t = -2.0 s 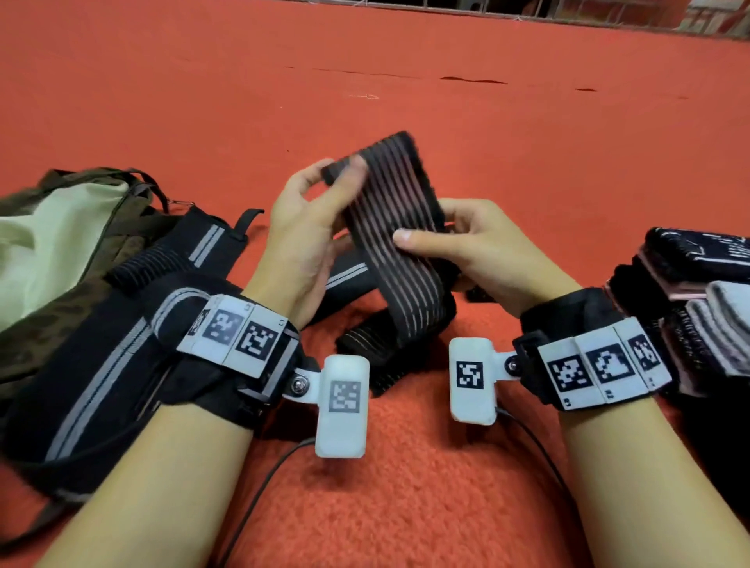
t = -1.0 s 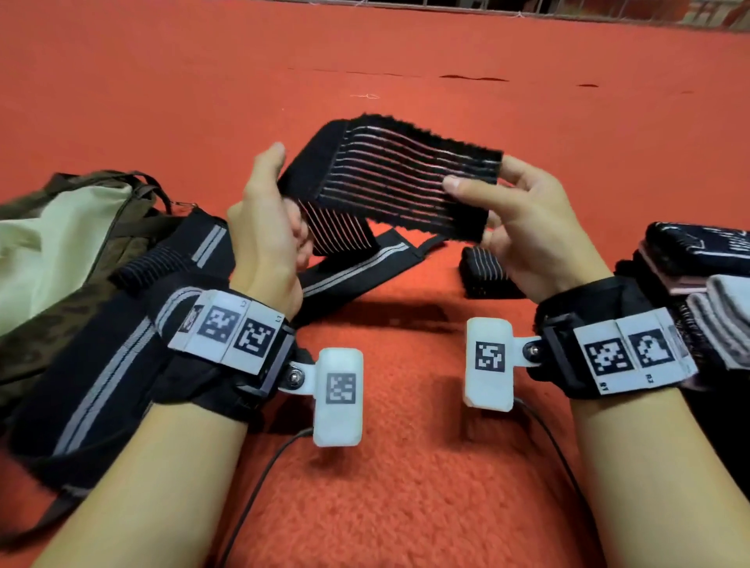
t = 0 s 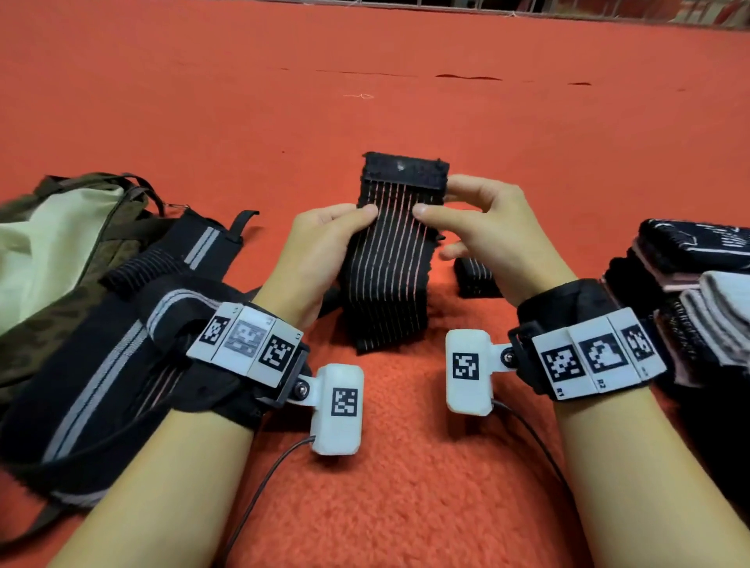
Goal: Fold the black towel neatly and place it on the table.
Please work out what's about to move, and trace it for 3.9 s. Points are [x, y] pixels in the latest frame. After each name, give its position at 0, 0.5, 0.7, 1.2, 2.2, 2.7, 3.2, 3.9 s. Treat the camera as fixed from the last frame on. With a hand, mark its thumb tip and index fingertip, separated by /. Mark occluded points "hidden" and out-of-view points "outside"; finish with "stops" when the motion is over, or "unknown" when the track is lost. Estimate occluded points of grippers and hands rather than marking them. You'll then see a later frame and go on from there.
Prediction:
black pinstriped cloth band: [393, 252] [390, 270] [390, 270] [399, 250] [401, 239] [386, 251] [391, 248] [382, 240]
left hand: [373, 212]/[384, 232] [375, 192]/[377, 221] [377, 200]/[387, 215] [383, 214]/[386, 209] [385, 217]/[387, 213] [372, 213]/[377, 209] [375, 216]/[376, 214] [363, 208]/[365, 193]
right hand: [423, 205]/[416, 193] [436, 231]/[403, 199] [427, 224]/[403, 201] [422, 204]/[418, 199] [414, 217]/[409, 203] [428, 226]/[397, 198] [404, 223]/[396, 218] [413, 218]/[398, 201]

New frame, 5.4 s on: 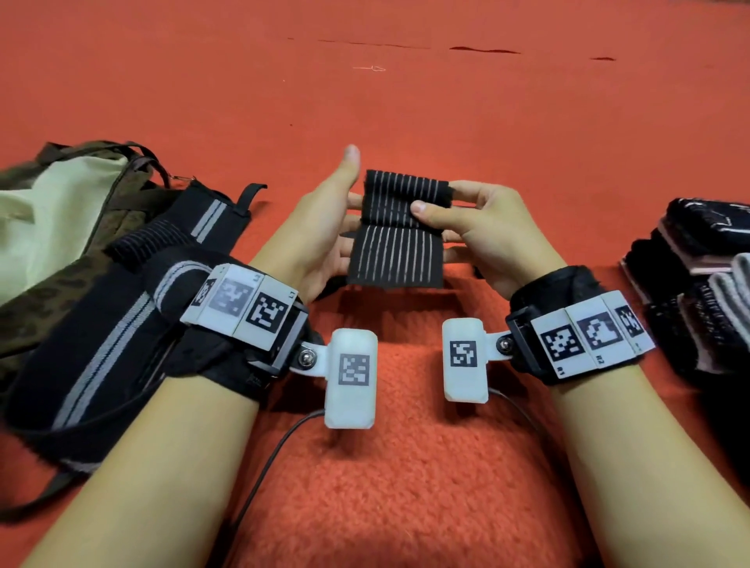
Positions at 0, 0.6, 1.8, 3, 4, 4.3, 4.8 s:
black pinstriped cloth band: [402, 228] [403, 224] [527, 233] [535, 254] stops
black pinstriped cloth band: [146, 241] [146, 241] [146, 241] [146, 241] [304, 302] [338, 298] [352, 260]
black wrap with gray double stripe: [111, 342] [111, 342] [111, 342] [111, 342] [240, 397] [260, 367] [55, 310]
black wrap with gray double stripe: [344, 263] [344, 263] [344, 263] [344, 263] [215, 338] [248, 295] [258, 411]
left hand: [360, 151]/[391, 209] [390, 200]/[395, 202] [511, 220]/[490, 223] [157, 298]/[164, 294] [270, 264]/[259, 283] [234, 279]/[231, 280] [330, 340]/[303, 323]
right hand: [417, 211]/[418, 198] [457, 221]/[415, 196] [522, 229]/[541, 218] [193, 338]/[223, 323] [302, 252]/[291, 269] [327, 243]/[335, 263] [366, 203]/[366, 243]

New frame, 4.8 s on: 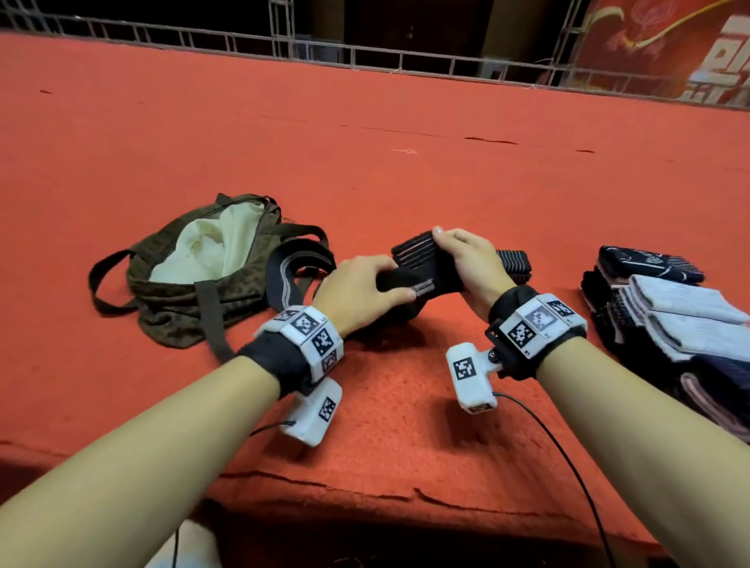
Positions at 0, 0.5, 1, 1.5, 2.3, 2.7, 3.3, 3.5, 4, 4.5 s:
black pinstriped cloth band: [422, 258] [435, 260] [449, 289] [425, 319] [426, 357] [422, 329] [425, 338] [423, 342] [431, 322] [424, 385]
black wrap with gray double stripe: [295, 267] [281, 274] [319, 295] stops
black wrap with gray double stripe: [398, 299] [429, 274] stops
left hand: [413, 291]/[398, 285] [364, 264]/[336, 224] [414, 290]/[393, 294] [420, 288]/[407, 283] [417, 319]/[416, 248] [426, 322]/[424, 302] [397, 256]/[422, 283] [416, 270]/[426, 286] [426, 249]/[434, 270] [418, 258]/[437, 306]
right hand: [431, 231]/[431, 248] [460, 222]/[453, 235] [500, 229]/[490, 245] [428, 303]/[448, 302] [430, 295]/[427, 288] [448, 257]/[446, 265] [451, 290]/[440, 277] [451, 295]/[436, 283] [440, 264]/[430, 256] [456, 295]/[444, 277]

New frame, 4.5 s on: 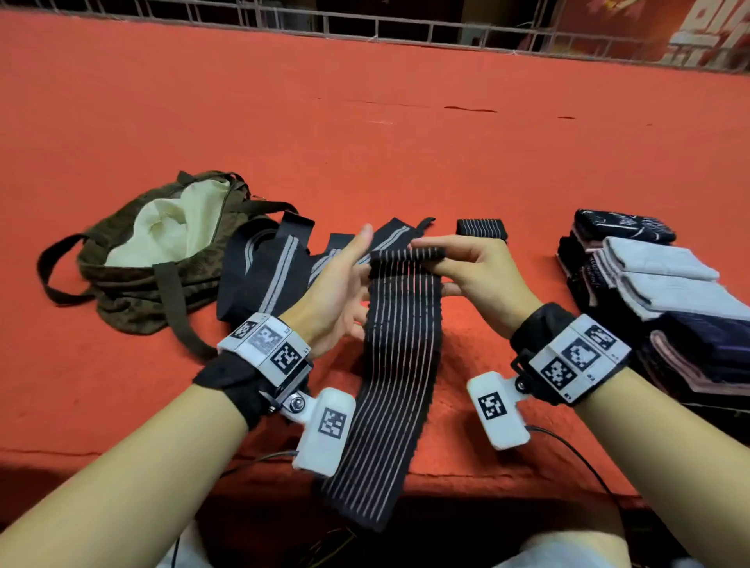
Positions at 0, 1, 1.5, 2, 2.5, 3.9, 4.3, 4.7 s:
black pinstriped cloth band: [398, 357] [390, 367] [384, 378] [384, 373] [384, 370] [389, 319] [394, 310] [392, 326]
left hand: [382, 226]/[408, 277] [386, 255]/[387, 282] [384, 284]/[392, 284] [376, 255]/[373, 305] [394, 292]/[388, 279] [382, 283]/[384, 279] [385, 277]/[390, 292] [374, 270]/[396, 315]
right hand: [427, 264]/[413, 247] [413, 283]/[405, 277] [420, 305]/[401, 272] [407, 301]/[403, 292] [405, 297]/[391, 302] [425, 275]/[401, 292] [410, 307]/[406, 292] [414, 310]/[406, 293]

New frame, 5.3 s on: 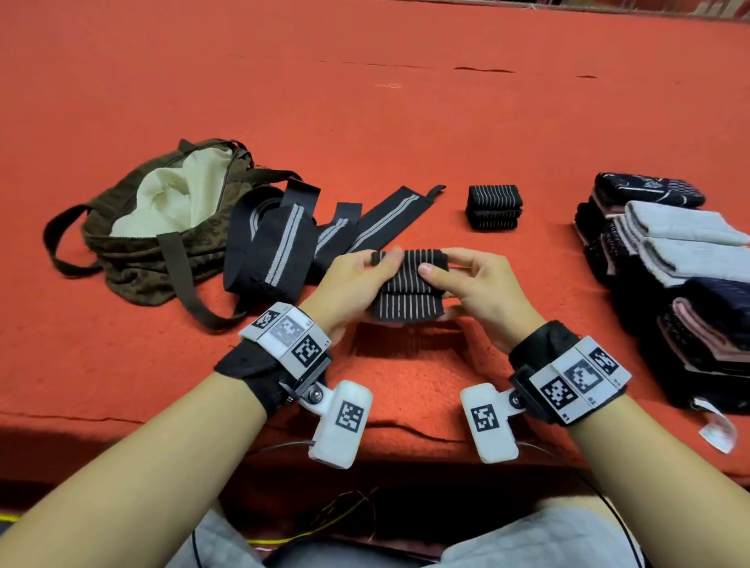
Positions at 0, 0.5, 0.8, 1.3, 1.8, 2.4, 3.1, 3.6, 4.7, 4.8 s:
black pinstriped cloth band: [409, 283] [443, 251] [484, 201] [511, 150] [499, 189] [499, 190] [506, 184] stops
black wrap with gray double stripe: [271, 242] [271, 242] [271, 242] [271, 242] [271, 242] [271, 242] [271, 242] [300, 215] [428, 220] [449, 226]
left hand: [401, 243]/[404, 271] [437, 247]/[429, 238] [482, 190]/[464, 196] [497, 145]/[487, 154] [486, 182]/[476, 183] [492, 176]/[475, 183] [326, 145]/[329, 145] [311, 154]/[303, 189] [397, 259]/[383, 276] [421, 259]/[391, 271]
right hand: [426, 268]/[420, 260] [465, 233]/[453, 237] [496, 198]/[500, 193] [525, 148]/[534, 144] [519, 185]/[521, 180] [518, 183]/[527, 176] [348, 163]/[351, 163] [332, 171]/[322, 161] [475, 105]/[439, 92] [480, 113]/[450, 100]

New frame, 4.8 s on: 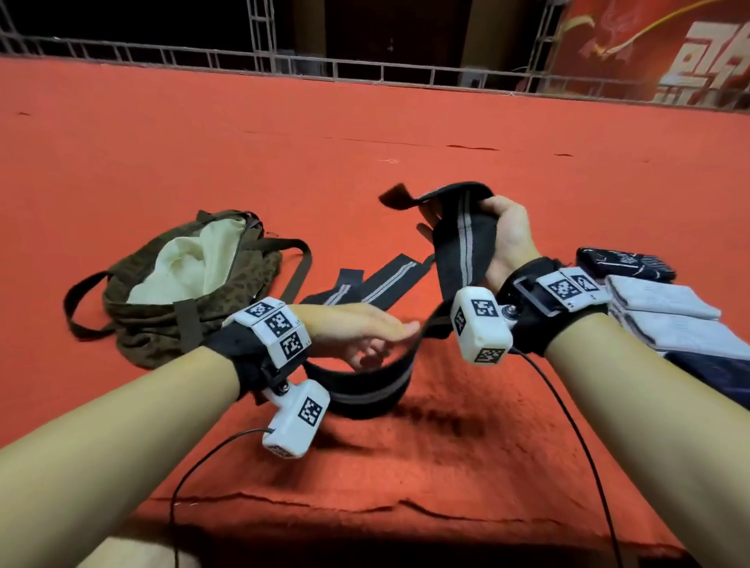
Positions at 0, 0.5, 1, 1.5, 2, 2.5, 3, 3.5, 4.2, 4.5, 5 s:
black wrap with gray double stripe: [445, 299] [415, 307] [424, 336] [427, 341] [424, 343] [418, 340] [419, 344] [418, 349] [413, 351] [419, 358] [414, 360]
left hand: [420, 332]/[392, 342] [392, 193]/[374, 195] [409, 270]/[423, 246] [429, 242]/[424, 262] [419, 244]/[411, 243] [413, 269]/[413, 247] [399, 256]/[418, 260] [408, 268]/[418, 266] [412, 265]/[410, 265] [419, 259]/[420, 278] [411, 279]/[408, 273]
right hand: [469, 205]/[443, 195] [404, 306]/[401, 297] [430, 270]/[422, 255] [448, 262]/[437, 242] [427, 264]/[422, 259] [425, 282]/[423, 262] [442, 266]/[436, 249] [453, 266]/[433, 249] [425, 286]/[423, 265] [431, 291]/[424, 270] [426, 289]/[418, 279]

